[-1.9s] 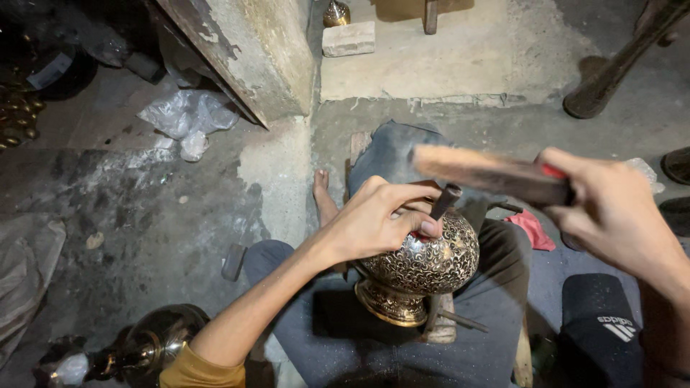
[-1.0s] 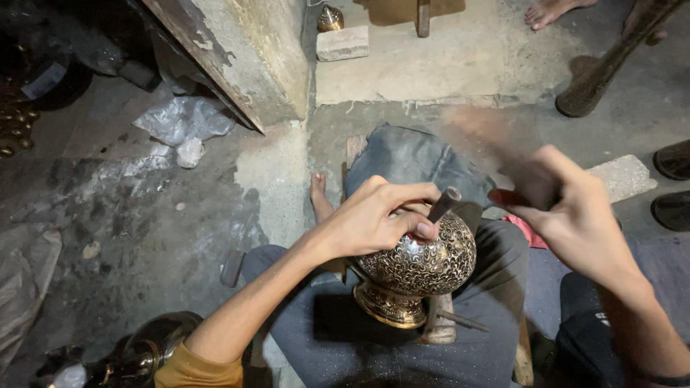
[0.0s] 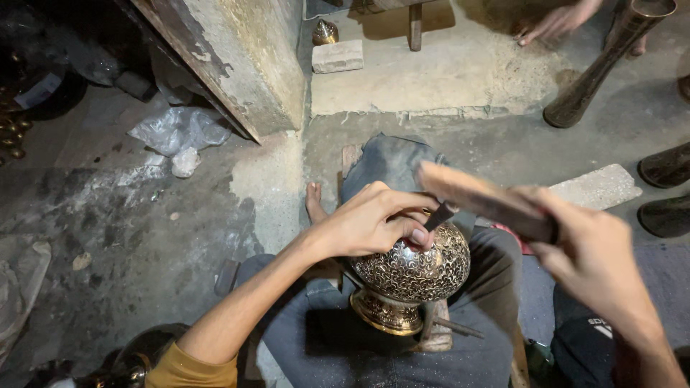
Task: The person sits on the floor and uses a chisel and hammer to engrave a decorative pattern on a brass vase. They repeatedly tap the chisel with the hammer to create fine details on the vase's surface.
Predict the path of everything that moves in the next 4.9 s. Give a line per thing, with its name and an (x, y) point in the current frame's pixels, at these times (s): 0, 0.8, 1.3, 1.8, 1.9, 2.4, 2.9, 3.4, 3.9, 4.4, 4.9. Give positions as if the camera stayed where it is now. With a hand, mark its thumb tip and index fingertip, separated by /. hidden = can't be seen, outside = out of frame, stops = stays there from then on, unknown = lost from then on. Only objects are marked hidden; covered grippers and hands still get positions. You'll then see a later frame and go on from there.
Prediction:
wooden mallet stick: (491, 202) (505, 190) (524, 145) (460, 167) (478, 121) (543, 66) (490, 135) (450, 169) (432, 177) (455, 169) (463, 170)
metal chisel with red band: (437, 219) (436, 220) (415, 211) (423, 219) (424, 218) (421, 219) (417, 216) (412, 215) (407, 217) (397, 211) (397, 213)
left hand: (415, 220)/(439, 207) (408, 220)/(434, 209) (405, 220)/(418, 207) (413, 230)/(425, 216) (414, 226)/(422, 220) (415, 231)/(425, 216) (409, 229)/(419, 218) (401, 228)/(415, 210) (392, 226)/(407, 210) (384, 218)/(403, 203) (381, 219)/(397, 210)
right hand: (521, 245)/(511, 194) (518, 240)/(532, 185) (550, 215)/(530, 156) (515, 199)/(487, 141) (512, 185)/(501, 121) (543, 159)/(548, 73) (537, 177)/(516, 123) (499, 197)/(472, 144) (498, 216)/(459, 152) (477, 216)/(481, 166) (515, 204)/(500, 159)

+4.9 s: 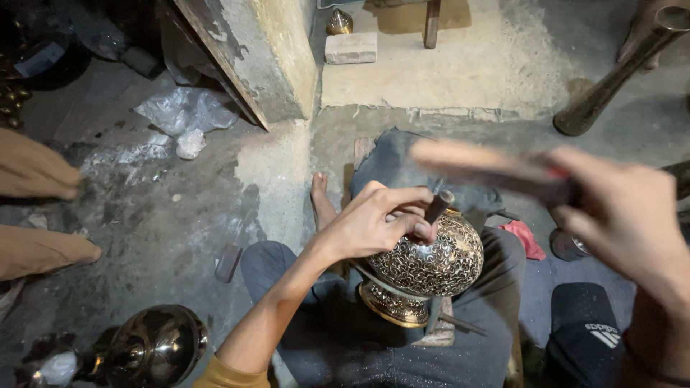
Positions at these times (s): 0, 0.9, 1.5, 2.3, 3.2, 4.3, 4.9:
wooden mallet stick: (496, 172) (571, 113) (491, 196) (518, 165) (618, 153) (577, 274) (494, 160)
metal chisel with red band: (434, 211) (429, 212) (425, 210) (440, 208) (442, 211) (383, 207) (381, 207)
left hand: (417, 216)/(434, 209) (412, 216)/(427, 211) (399, 213)/(429, 203) (419, 211)/(438, 197) (419, 215)/(440, 206) (388, 217)/(391, 199) (387, 218)/(387, 210)
right hand: (548, 209)/(536, 164) (507, 191)/(533, 152) (529, 245)/(514, 180) (530, 198)/(520, 173) (523, 181)/(547, 157) (520, 261)/(534, 266) (514, 189)/(526, 164)

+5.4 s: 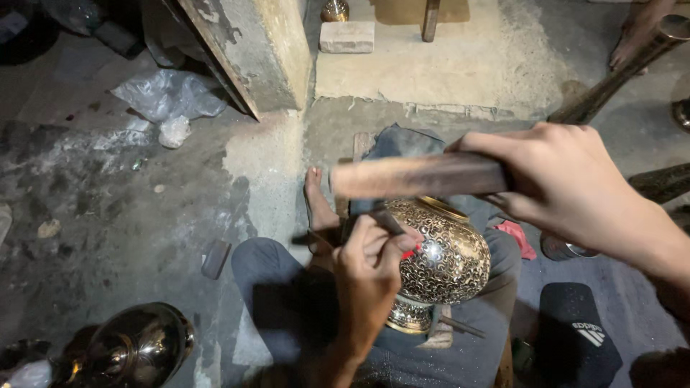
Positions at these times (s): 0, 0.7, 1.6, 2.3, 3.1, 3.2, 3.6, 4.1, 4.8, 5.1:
wooden mallet stick: (426, 176) (379, 145) (398, 185) (381, 173) (400, 181) (400, 149) (450, 187) (416, 168) (414, 215) (405, 210)
metal chisel with red band: (392, 226) (390, 225) (390, 225) (391, 223) (398, 229) (401, 233) (410, 254) (408, 242) (408, 249) (409, 250)
left hand: (400, 232)/(403, 232) (397, 228)/(402, 232) (395, 226)/(401, 236) (392, 227)/(401, 234) (400, 234)/(405, 238) (404, 240)/(406, 240) (415, 259)/(414, 262) (409, 249)/(413, 246) (409, 253)/(416, 252) (416, 257)/(419, 253)
right hand: (495, 200)/(467, 151) (473, 141)/(428, 116) (478, 172)/(427, 142) (453, 168)/(415, 138) (477, 176)/(439, 147) (473, 180)/(442, 131) (524, 206)/(473, 163) (493, 198)/(439, 152) (496, 206)/(436, 165) (486, 200)/(429, 163)

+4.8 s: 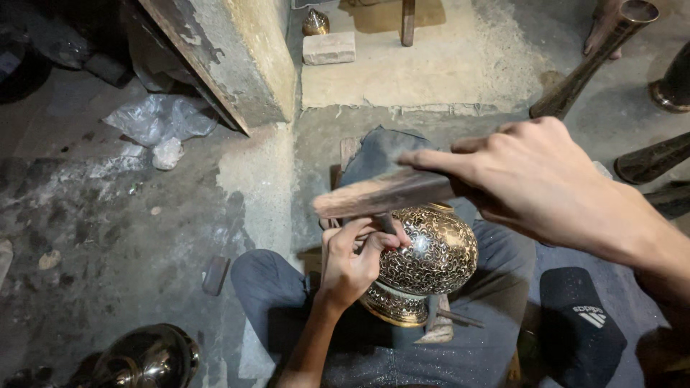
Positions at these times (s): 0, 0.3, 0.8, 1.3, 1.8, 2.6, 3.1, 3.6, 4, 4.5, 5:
wooden mallet stick: (390, 192) (379, 185) (386, 175) (360, 193) (381, 190) (353, 220) (346, 232) (351, 229) (354, 229) (343, 242) (495, 221)
metal chisel with red band: (388, 226) (389, 227) (384, 232) (386, 229) (367, 249) (364, 248) (368, 251) (368, 250) (369, 251) (374, 250) (304, 212)
left hand: (389, 229)/(397, 228) (395, 232)/(399, 229) (389, 236)/(392, 230) (387, 232)/(398, 228) (379, 248)/(379, 247) (373, 247)/(374, 249) (376, 248)/(382, 250) (378, 249)/(378, 253) (377, 250)/(376, 254) (377, 251)/(385, 256) (320, 210)/(305, 202)
right hand: (467, 175)/(406, 141) (454, 168)/(396, 137) (477, 169)/(419, 148) (441, 182)/(386, 139) (459, 165)/(426, 135) (419, 149)/(372, 150) (397, 176)/(361, 167) (416, 171)/(375, 166) (412, 179)/(364, 174) (417, 193)/(368, 182) (519, 234)/(503, 186)

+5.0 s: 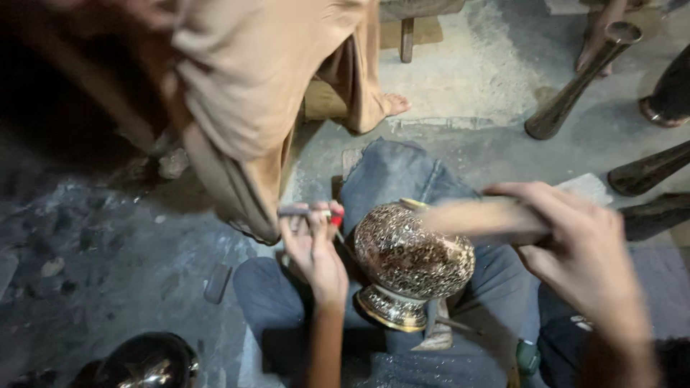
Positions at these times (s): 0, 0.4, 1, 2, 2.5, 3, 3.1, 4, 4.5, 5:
wooden mallet stick: (487, 221) (514, 223) (542, 249) (516, 165) (550, 134) (580, 143) (506, 175) (528, 177) (542, 232) (516, 188)
metal chisel with red band: (309, 213) (343, 182) (400, 185) (459, 193) (457, 198) (455, 199) (454, 200) (452, 202) (454, 191) (468, 198)
left hand: (325, 212)/(310, 205) (350, 182)/(343, 176) (403, 199)/(398, 187) (437, 201)/(459, 189) (442, 208)/(457, 194) (437, 205)/(456, 194) (438, 205)/(455, 195) (428, 204)/(454, 196) (452, 212)/(458, 194) (455, 212)/(470, 196)
right hand: (509, 233)/(494, 189) (479, 247)/(479, 247) (507, 264)/(514, 263) (521, 198)/(534, 175) (519, 193)/(525, 163) (525, 183)/(546, 172) (519, 194)/(537, 179) (521, 230)/(523, 178) (516, 242)/(531, 219) (534, 214)/(530, 165)

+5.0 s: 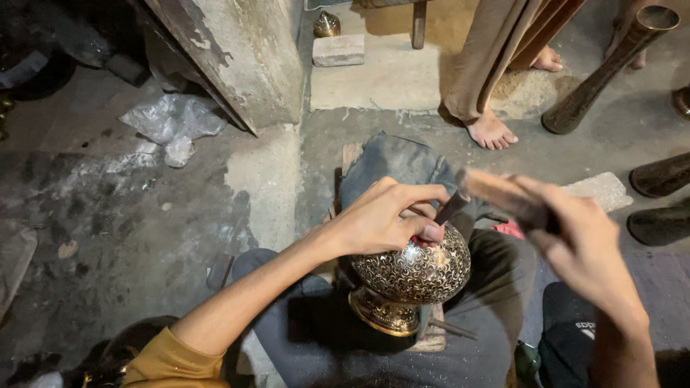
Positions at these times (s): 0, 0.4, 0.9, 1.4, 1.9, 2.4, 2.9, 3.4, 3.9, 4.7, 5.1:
wooden mallet stick: (507, 198) (553, 185) (537, 193) (510, 204) (513, 238) (557, 244) (591, 117) (600, 127) (544, 164) (597, 134) (490, 185)
left hand: (430, 227)/(447, 209) (430, 227)/(447, 210) (430, 224)/(448, 210) (426, 218)/(449, 207) (427, 206)/(454, 200) (439, 220)/(449, 201) (438, 219)/(450, 203) (436, 217)/(447, 199) (437, 218)/(449, 203) (432, 220)/(445, 204) (432, 227)/(444, 208)
right hand: (526, 228)/(523, 174) (529, 224)/(547, 160) (521, 234)/(523, 182) (516, 232)/(521, 180) (524, 267)/(535, 222) (517, 260)/(524, 263) (520, 192)/(539, 181) (519, 196)/(539, 188) (513, 206)/(526, 205) (513, 198)/(530, 173) (511, 220)/(524, 185)

